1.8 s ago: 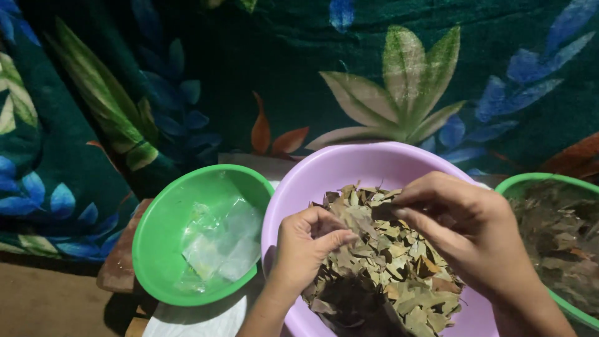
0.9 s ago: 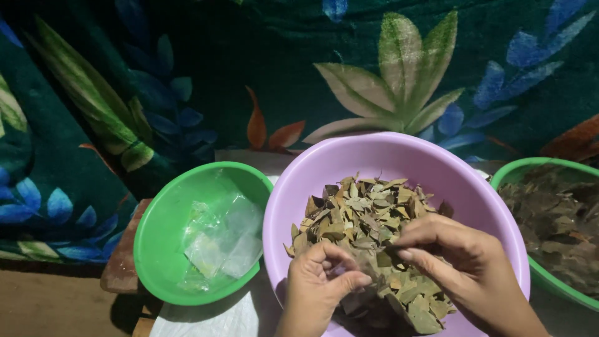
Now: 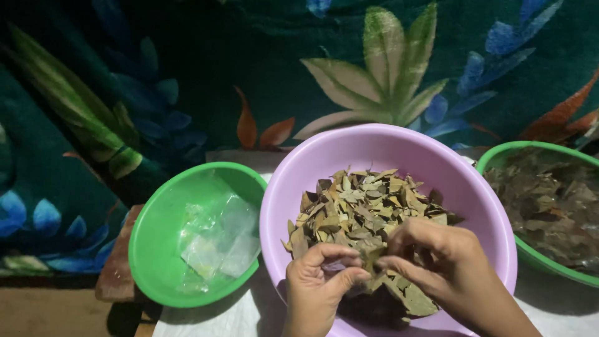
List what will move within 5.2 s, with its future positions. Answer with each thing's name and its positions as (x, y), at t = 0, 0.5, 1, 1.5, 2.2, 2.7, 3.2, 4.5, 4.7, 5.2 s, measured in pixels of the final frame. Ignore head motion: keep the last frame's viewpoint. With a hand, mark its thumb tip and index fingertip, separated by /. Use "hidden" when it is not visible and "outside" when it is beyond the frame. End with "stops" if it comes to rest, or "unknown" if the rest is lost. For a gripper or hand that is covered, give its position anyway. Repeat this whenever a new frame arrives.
small clear plastic bag: (363, 262) (341, 249) (349, 264) (354, 255) (356, 249) (351, 238) (346, 242) (324, 231) (325, 237) (331, 230)
dried bay leaf: (373, 255) (379, 221) (370, 210) (393, 236) (377, 244) hidden hidden hidden hidden hidden
dried bay leaf: hidden hidden hidden hidden hidden hidden hidden hidden (347, 188) (366, 207)
left hand: (370, 274)/(358, 257) (342, 245)/(340, 241) (343, 249)/(353, 253) (359, 256)/(341, 240) (358, 250)/(346, 236) (344, 233)/(347, 233) (336, 233)/(339, 236) (324, 240)/(298, 214) (321, 236)/(302, 217) (330, 237)/(324, 236)
right hand: (377, 265)/(389, 263) (390, 223)/(384, 215) (379, 213)/(380, 206) (405, 237)/(405, 228) (394, 250)/(390, 244) (364, 241)/(364, 239) (367, 250)/(357, 244) (340, 217)/(339, 222) (357, 193)/(358, 195) (385, 214)/(376, 202)

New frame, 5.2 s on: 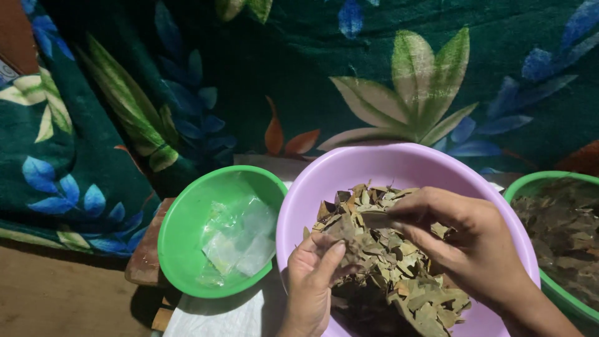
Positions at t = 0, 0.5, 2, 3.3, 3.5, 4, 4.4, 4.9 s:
small clear plastic bag: (344, 240) (346, 240) (352, 253) (319, 243) (324, 238) (345, 249) (352, 253) (344, 248)
dried bay leaf: (378, 220) (382, 228) (378, 248) hidden hidden hidden hidden hidden
dried bay leaf: hidden hidden hidden hidden hidden (376, 208) (364, 242) (368, 240)
left hand: (343, 246)/(337, 245) (347, 248)/(341, 247) (353, 253)/(351, 249) (321, 246)/(308, 226) (325, 246)/(308, 220) (350, 249)/(344, 234) (358, 248)/(350, 237) (346, 238)/(346, 219)
right hand: (396, 229)/(388, 216) (398, 236)/(394, 226) (396, 252)/(391, 248) (350, 232)/(351, 215) (348, 217)/(351, 218) (386, 208)/(384, 204) (369, 248)/(361, 241) (359, 267)/(351, 235)

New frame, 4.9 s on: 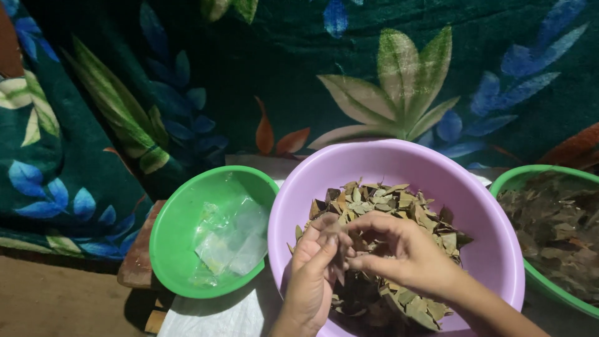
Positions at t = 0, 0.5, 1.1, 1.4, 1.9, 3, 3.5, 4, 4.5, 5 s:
small clear plastic bag: (334, 245) (350, 254) (359, 252) (364, 256) (352, 256) (350, 266) (346, 263) (355, 251) (345, 246) (340, 241)
dried bay leaf: (357, 237) (361, 235) (384, 224) (378, 230) (363, 227) (354, 231) (355, 246) (358, 237) hidden hidden
left hand: (337, 236)/(336, 217) (359, 250)/(343, 219) (365, 256)/(341, 213) (361, 254)/(339, 212) (351, 257)/(321, 211) (345, 258)/(325, 211) (346, 254)/(317, 208) (343, 247)/(342, 236) (339, 242)/(342, 235) (333, 241)/(337, 228)
right hand: (350, 264)/(341, 232) (361, 249)/(350, 228) (392, 238)/(382, 200) (386, 240)/(381, 234) (370, 231)/(364, 220) (364, 232)/(358, 221) (362, 246)/(365, 246) (369, 236)/(376, 237) (359, 246)/(366, 243) (365, 226)/(361, 226)

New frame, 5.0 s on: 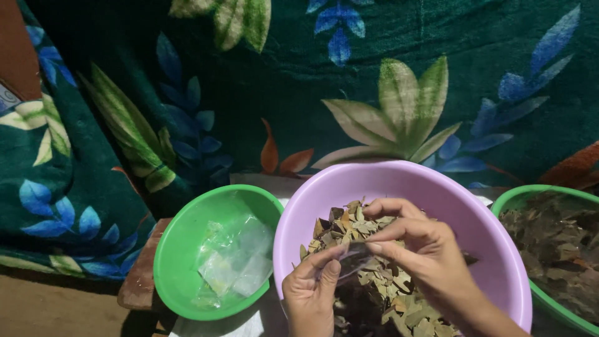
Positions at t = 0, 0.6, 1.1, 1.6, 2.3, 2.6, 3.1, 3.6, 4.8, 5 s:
small clear plastic bag: (346, 262) (354, 259) (356, 258) (351, 266) (355, 264) (355, 267) (354, 290) (371, 298) (546, 204) (539, 204)
left hand: (339, 262)/(342, 249) (353, 272)/(341, 244) (350, 272)/(347, 248) (365, 280)/(350, 241) (350, 266)/(355, 251) (361, 282)/(362, 261) (344, 286)/(346, 277) (365, 297)/(359, 279) (349, 300)/(343, 277) (349, 298)/(344, 276)
right hand: (371, 248)/(367, 247) (378, 257)/(382, 263) (377, 253)/(371, 262) (366, 268)/(375, 263) (368, 267)/(355, 246) (366, 265)/(370, 266) (358, 295)/(366, 281) (377, 280)/(372, 270) (553, 205)/(537, 193) (537, 210)/(528, 196)

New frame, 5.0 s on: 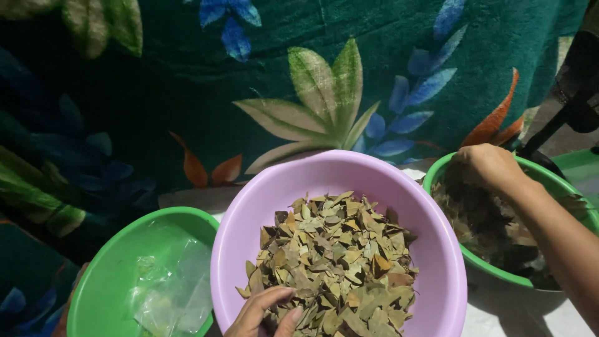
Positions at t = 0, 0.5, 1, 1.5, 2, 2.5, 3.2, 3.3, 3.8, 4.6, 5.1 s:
small clear plastic bag: hidden hidden hidden hidden hidden (168, 251) (204, 243) (189, 245) (289, 256) (289, 256) (286, 265)
dried bay leaf: hidden hidden hidden hidden hidden hidden (371, 281) (370, 282) (352, 254) (334, 252) (329, 251)
left hand: (299, 312)/(291, 289) (301, 310)/(293, 290) (300, 311)/(293, 294) (187, 281)/(183, 265) (202, 254)/(176, 239) (161, 242)/(165, 243) (205, 236)/(203, 229) (178, 239)/(177, 238) (287, 266)/(276, 245) (295, 264)/(279, 243) (282, 256)/(298, 257)
right hand: (461, 177)/(453, 165) (467, 161)/(463, 153) (376, 189)/(365, 192) (359, 216)/(366, 216) (374, 291)/(364, 281) (365, 297)/(367, 296) (377, 287)/(374, 279) (377, 289)/(373, 284) (357, 264)/(352, 246) (344, 256)/(336, 247) (338, 253)/(345, 258)

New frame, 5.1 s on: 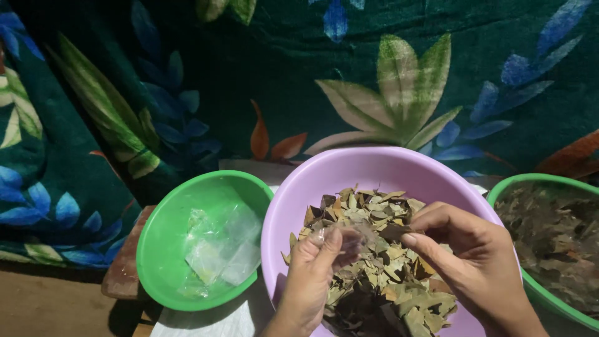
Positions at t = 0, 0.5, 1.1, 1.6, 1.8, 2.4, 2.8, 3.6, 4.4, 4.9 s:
small clear plastic bag: (343, 240) (333, 240) (342, 246) (347, 257) (354, 259) (349, 246) (305, 242) (325, 229) (354, 246) (354, 256)
dried bay leaf: (394, 233) (379, 226) (374, 231) (371, 249) (360, 253) hidden hidden hidden hidden hidden
dried bay leaf: hidden hidden hidden hidden hidden hidden hidden (360, 215) (372, 232) (390, 244)
left hand: (341, 231)/(355, 235) (336, 235)/(351, 246) (338, 241)/(360, 256) (370, 263)/(365, 253) (368, 262)/(366, 262) (354, 246)/(348, 245) (298, 232)/(297, 230) (325, 241)/(324, 214) (350, 251)/(329, 217) (353, 257)/(345, 233)
right hand: (404, 237)/(410, 243) (389, 234)/(398, 244) (382, 239)/(391, 250) (375, 258)/(388, 261) (390, 260)/(381, 263) (363, 264)/(350, 264) (373, 203)/(361, 200) (362, 204)/(365, 202) (384, 233)/(374, 227) (405, 243)/(386, 238)

